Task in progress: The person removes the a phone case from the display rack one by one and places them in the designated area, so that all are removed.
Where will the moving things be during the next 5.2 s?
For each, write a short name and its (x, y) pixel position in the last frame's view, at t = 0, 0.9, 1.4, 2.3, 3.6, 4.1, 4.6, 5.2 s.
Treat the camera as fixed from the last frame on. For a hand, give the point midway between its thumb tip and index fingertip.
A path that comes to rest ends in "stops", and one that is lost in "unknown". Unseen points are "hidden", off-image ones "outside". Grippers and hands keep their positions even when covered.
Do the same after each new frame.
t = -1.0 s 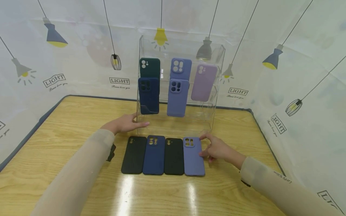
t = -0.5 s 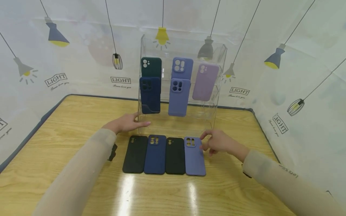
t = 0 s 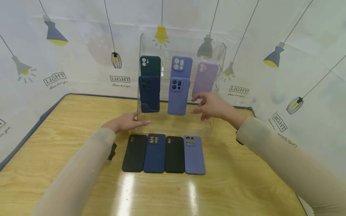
periwinkle phone case: (178, 96) (179, 97) (179, 97) (179, 97) (179, 96) (192, 98) (214, 127) (218, 153)
right hand: (191, 107) (185, 88) (184, 91) (184, 90) (185, 89) (199, 91) (218, 115) (218, 138)

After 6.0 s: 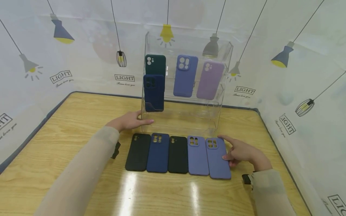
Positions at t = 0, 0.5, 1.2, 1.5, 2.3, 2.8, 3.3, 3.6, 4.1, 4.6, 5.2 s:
right hand: (218, 144) (218, 145) (218, 147) (219, 142) (201, 105) (183, 89) (163, 82) (160, 86) (160, 88) stops

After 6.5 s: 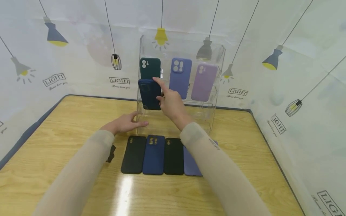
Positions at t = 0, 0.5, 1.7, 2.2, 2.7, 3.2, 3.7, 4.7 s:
navy blue phone case: (150, 95) (165, 94) (224, 121) (237, 132) (236, 155) (232, 160) stops
right hand: (158, 88) (177, 88) (236, 119) (248, 123) (240, 142) (236, 150) (235, 150) (232, 134)

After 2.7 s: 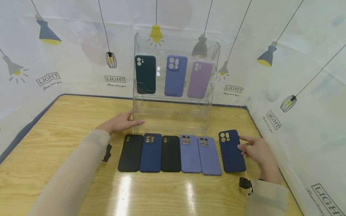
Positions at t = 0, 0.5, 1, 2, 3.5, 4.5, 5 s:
navy blue phone case: (232, 151) (228, 156) stops
right hand: (236, 139) (232, 147) (232, 147) (228, 131) (205, 66) (206, 72) (204, 77)

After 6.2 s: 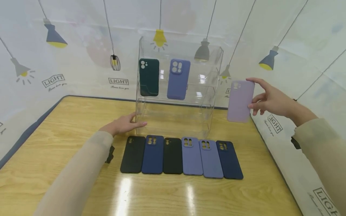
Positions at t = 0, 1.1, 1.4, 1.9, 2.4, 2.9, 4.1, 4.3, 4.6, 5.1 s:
lilac pink phone case: (241, 101) (252, 160) (249, 160) (248, 161) (247, 169) stops
right hand: (244, 93) (248, 147) (246, 148) (246, 148) (219, 126) (202, 121) stops

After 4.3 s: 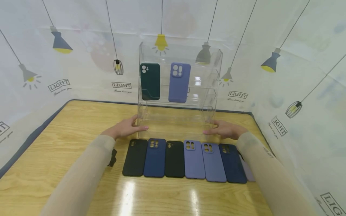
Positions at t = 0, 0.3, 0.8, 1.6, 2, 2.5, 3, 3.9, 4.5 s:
periwinkle phone case: (180, 83) (180, 83) (180, 83) (180, 83) (180, 83) (179, 83) (180, 83) (170, 81) (147, 114)
left hand: (145, 120) (146, 120) (146, 117) (169, 67) (176, 73) (175, 74) (174, 75) (162, 73) (140, 103)

